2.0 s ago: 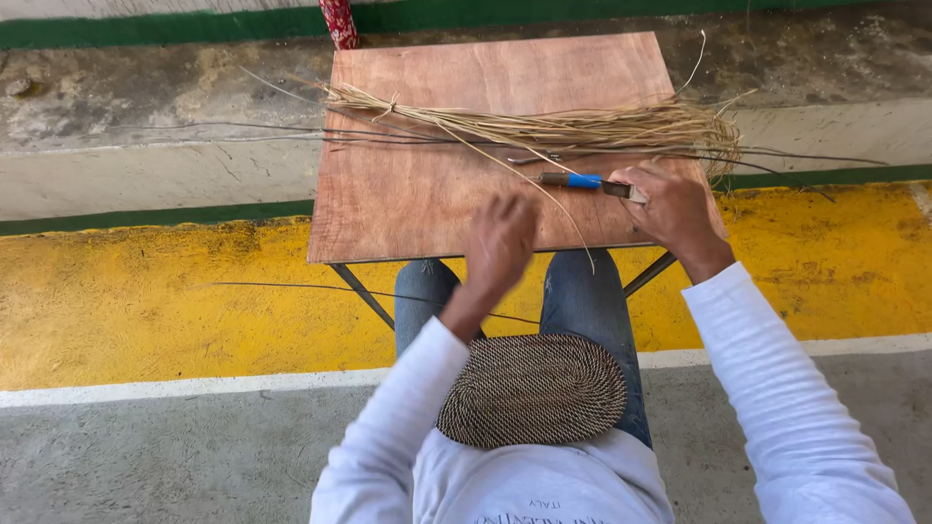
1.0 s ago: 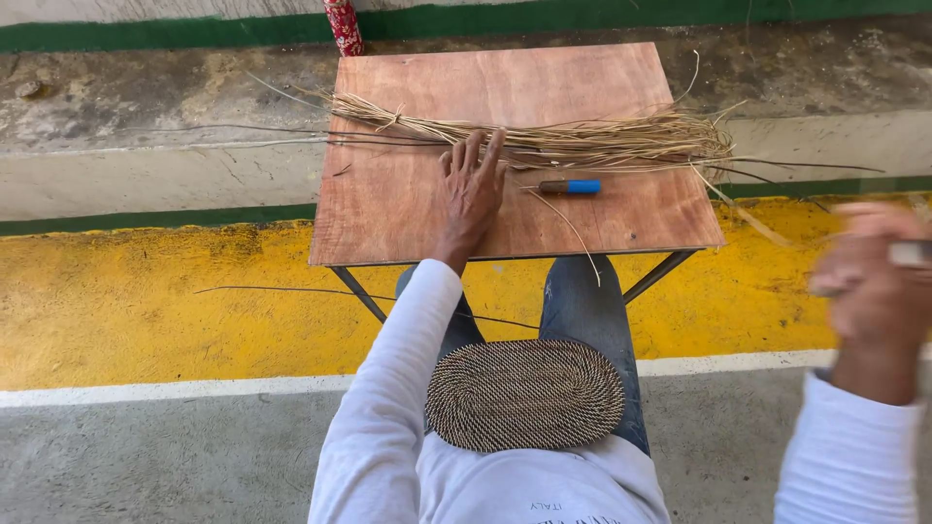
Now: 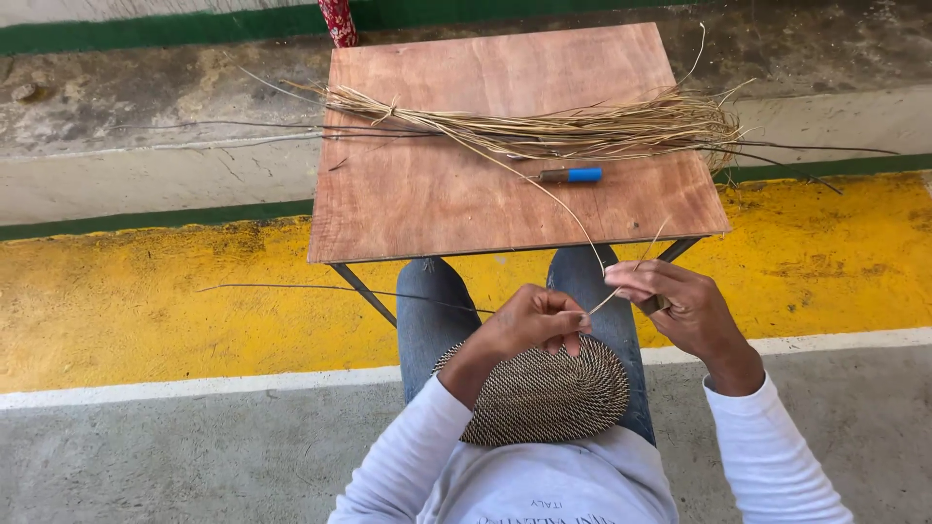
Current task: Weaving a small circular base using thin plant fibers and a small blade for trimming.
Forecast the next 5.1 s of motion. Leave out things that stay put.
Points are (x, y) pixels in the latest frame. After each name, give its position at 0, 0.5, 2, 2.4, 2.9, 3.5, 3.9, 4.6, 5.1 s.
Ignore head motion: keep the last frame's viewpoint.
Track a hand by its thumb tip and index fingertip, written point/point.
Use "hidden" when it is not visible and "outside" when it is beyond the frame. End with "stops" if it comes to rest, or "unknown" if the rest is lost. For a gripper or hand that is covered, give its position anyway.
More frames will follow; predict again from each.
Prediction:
small knife with wooden handle and white band: (652, 304) (627, 315) (624, 330) (682, 268) (665, 296) (672, 292) (691, 274) (610, 313) (584, 376)
single thin tan fiber strand: (606, 300) (609, 275) (635, 268) (621, 278) (618, 322) (621, 289) (599, 302) (567, 322) (529, 293)
left hand: (586, 318)/(592, 331) (578, 313)/(586, 328) (579, 340)/(574, 352) (542, 376)/(537, 399) (532, 346)/(545, 357) (527, 392)/(524, 403) (492, 396)/(492, 407) (551, 330)/(569, 349) (535, 282)/(541, 275)
right hand: (624, 294)/(614, 274) (628, 321)/(617, 305) (601, 304)/(593, 310) (664, 210)/(660, 220) (666, 233)/(657, 243) (672, 232)/(666, 238) (714, 212)/(705, 220) (580, 304)/(569, 311) (555, 316)/(544, 321)

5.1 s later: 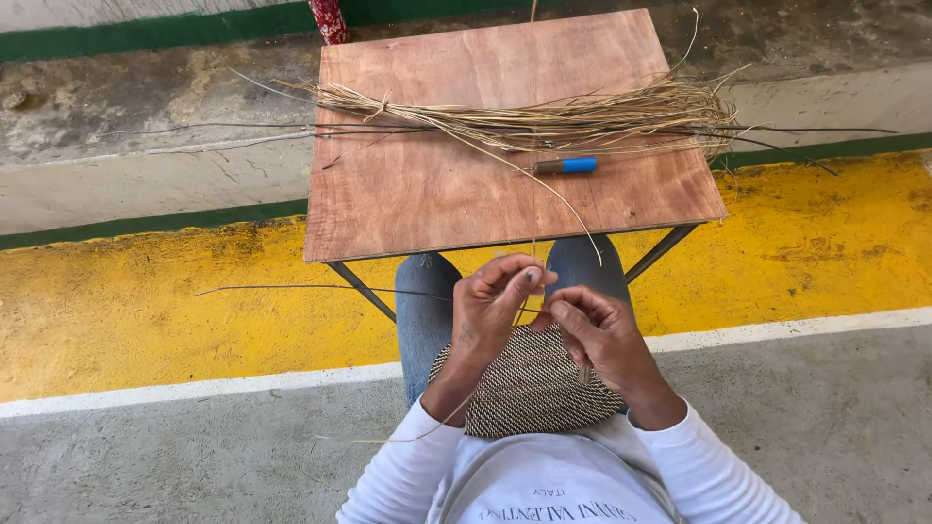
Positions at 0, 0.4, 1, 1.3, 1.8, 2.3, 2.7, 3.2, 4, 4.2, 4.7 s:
small knife with wooden handle and white band: (585, 367) (615, 316) (786, 292) (671, 311) (643, 326) (611, 310) (626, 300) (634, 303) (621, 325) (655, 323) (599, 294)
single thin tan fiber strand: (530, 284) (506, 266) (718, 261) (571, 295) (582, 277) (592, 307) (596, 316) (600, 319) (587, 325) (597, 323) (570, 318)
left hand: (536, 273)/(541, 265) (468, 246)/(468, 243) (200, 209)/(197, 210) (505, 274)/(515, 250) (564, 284)/(569, 301) (581, 305)/(588, 331) (582, 314)/(588, 338) (583, 319)/(590, 345) (583, 329)/(578, 336) (577, 340)/(573, 351) (566, 324)/(555, 323)
right hand: (557, 307)/(545, 312) (589, 312)/(577, 312) (747, 288)/(746, 288) (633, 309)/(627, 303) (642, 289)/(626, 290) (612, 310)/(603, 289) (621, 307)/(621, 288) (635, 301)/(637, 288) (612, 317)/(602, 310) (652, 300)/(642, 296) (601, 297)/(594, 280)

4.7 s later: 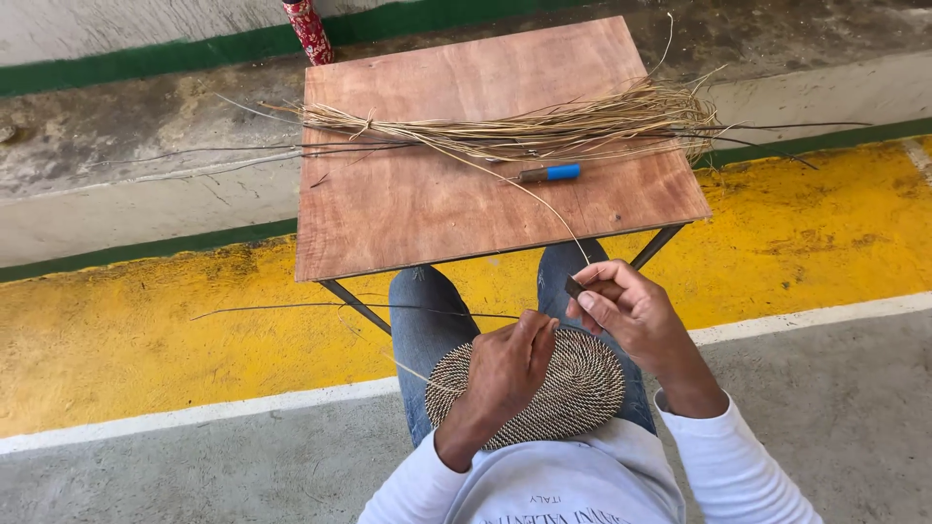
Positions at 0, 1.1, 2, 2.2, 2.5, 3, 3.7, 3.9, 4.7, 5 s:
small knife with wooden handle and white band: (585, 295) (613, 301) (605, 298) (613, 303) (573, 312) (652, 248) (538, 191) (550, 189) (572, 176) (572, 176)
single thin tan fiber strand: (556, 322) (564, 308) (554, 304) (539, 308) (532, 314) (523, 313) (505, 302) (506, 295) (547, 269) (564, 262)
left hand: (553, 328)/(543, 327) (555, 330)/(543, 331) (540, 325)/(530, 324) (520, 318)/(515, 321) (524, 317)/(523, 332) (503, 331)/(503, 345) (491, 316)/(493, 331) (494, 309)/(495, 323) (577, 330)/(571, 317) (584, 322)/(575, 318)
right hand: (587, 299)/(579, 282) (608, 292)/(598, 278) (603, 296)/(589, 279) (606, 294)/(590, 282) (569, 311)/(556, 290) (639, 211)/(639, 210) (533, 181)/(534, 170) (561, 194)/(564, 185) (576, 289)/(573, 293) (613, 287)/(599, 295)

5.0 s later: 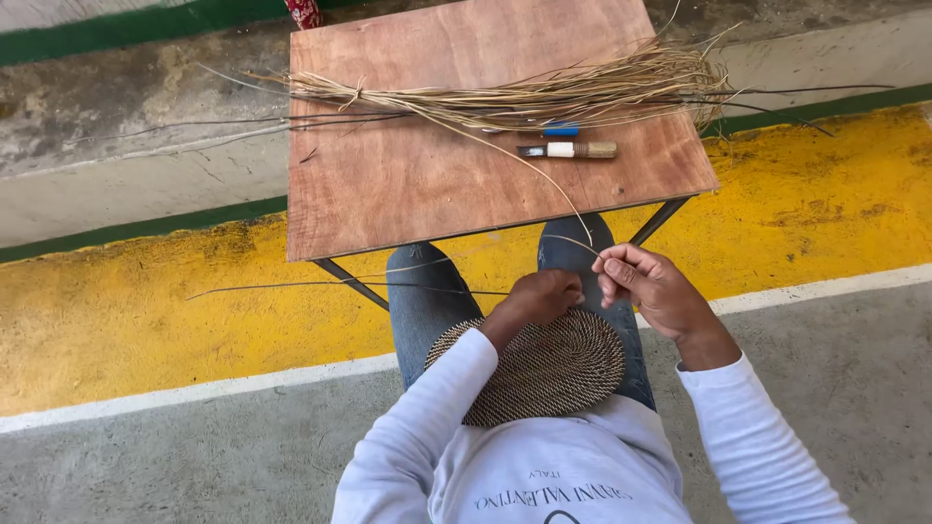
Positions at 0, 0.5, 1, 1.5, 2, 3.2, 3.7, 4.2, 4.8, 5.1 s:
oval woven base: (526, 365) (527, 294) (540, 295) stops
single thin tan fiber strand: (561, 239) (615, 249) (605, 250) (631, 230) (627, 244) (618, 246) (615, 261) (618, 244) (613, 228) (615, 226)
left hand: (583, 299)/(574, 296) (569, 248)/(565, 236) (586, 287)/(581, 277) (589, 294)/(583, 279) (587, 292)/(583, 278) (583, 295)/(581, 279) (582, 301)/(575, 294) (589, 291)/(590, 280) (592, 275)/(590, 268) (592, 274)/(591, 265)
right hand: (610, 264)/(597, 272) (627, 241)/(624, 233) (615, 244)/(616, 241) (617, 256)/(617, 250) (616, 262)/(606, 269) (604, 276)/(592, 280) (600, 296)/(610, 286) (618, 273)/(614, 260) (632, 257)/(632, 247) (608, 272)/(611, 265)

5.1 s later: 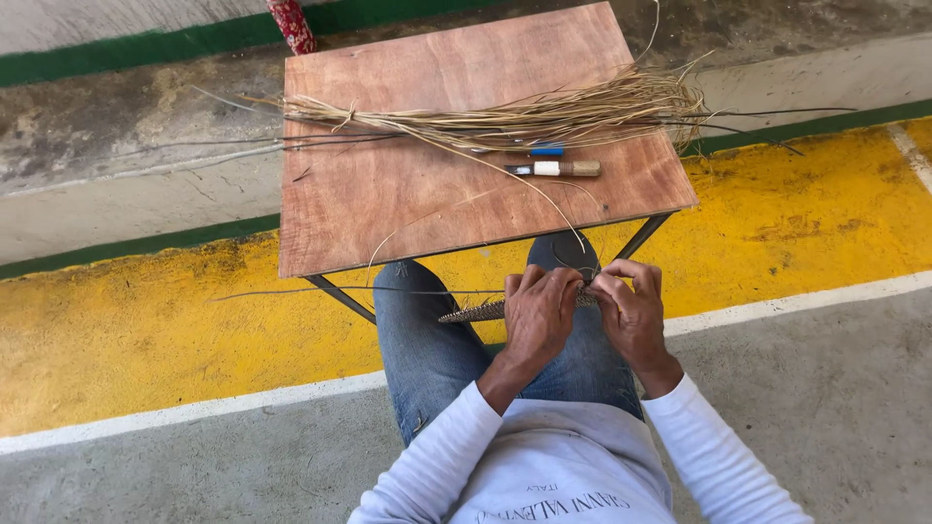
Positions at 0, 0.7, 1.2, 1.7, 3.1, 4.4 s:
single thin tan fiber strand: (600, 240) (596, 239) (695, 369) (607, 277) (731, 294) (734, 293)
left hand: (579, 286)/(578, 278) (580, 277)/(579, 272) (581, 277)/(579, 272) (582, 289)/(580, 284) (585, 299)/(582, 289) (590, 307)/(589, 298)
right hand: (594, 284)/(597, 277) (597, 277)/(595, 270) (799, 315)/(779, 326) (611, 263)/(606, 254) (594, 275)/(589, 281) (597, 291)/(590, 297)

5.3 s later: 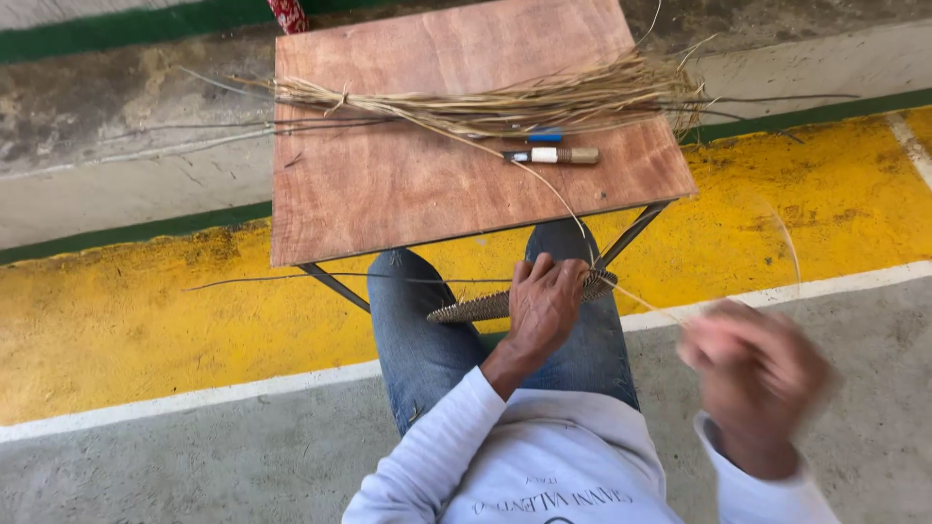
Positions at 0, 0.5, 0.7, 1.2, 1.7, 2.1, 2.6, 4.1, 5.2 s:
single thin tan fiber strand: (673, 314) (653, 350) (673, 279) (657, 242) (632, 319) (620, 195) (639, 280) (750, 332) (691, 268)
left hand: (588, 277)/(583, 273) (584, 279)/(583, 274) (588, 283)/(587, 278) (586, 284)/(586, 275) (580, 262)/(582, 257) (576, 261)/(578, 253) (582, 266)/(578, 263) (590, 267)/(585, 262) (577, 279)/(574, 272)
right hand: (716, 331)/(704, 332) (596, 313)/(591, 297) (628, 299)/(618, 292) (607, 293)/(600, 285) (656, 264)/(645, 259) (589, 268)/(594, 259) (591, 315)/(599, 307) (745, 332)/(728, 304) (605, 238)/(598, 235)

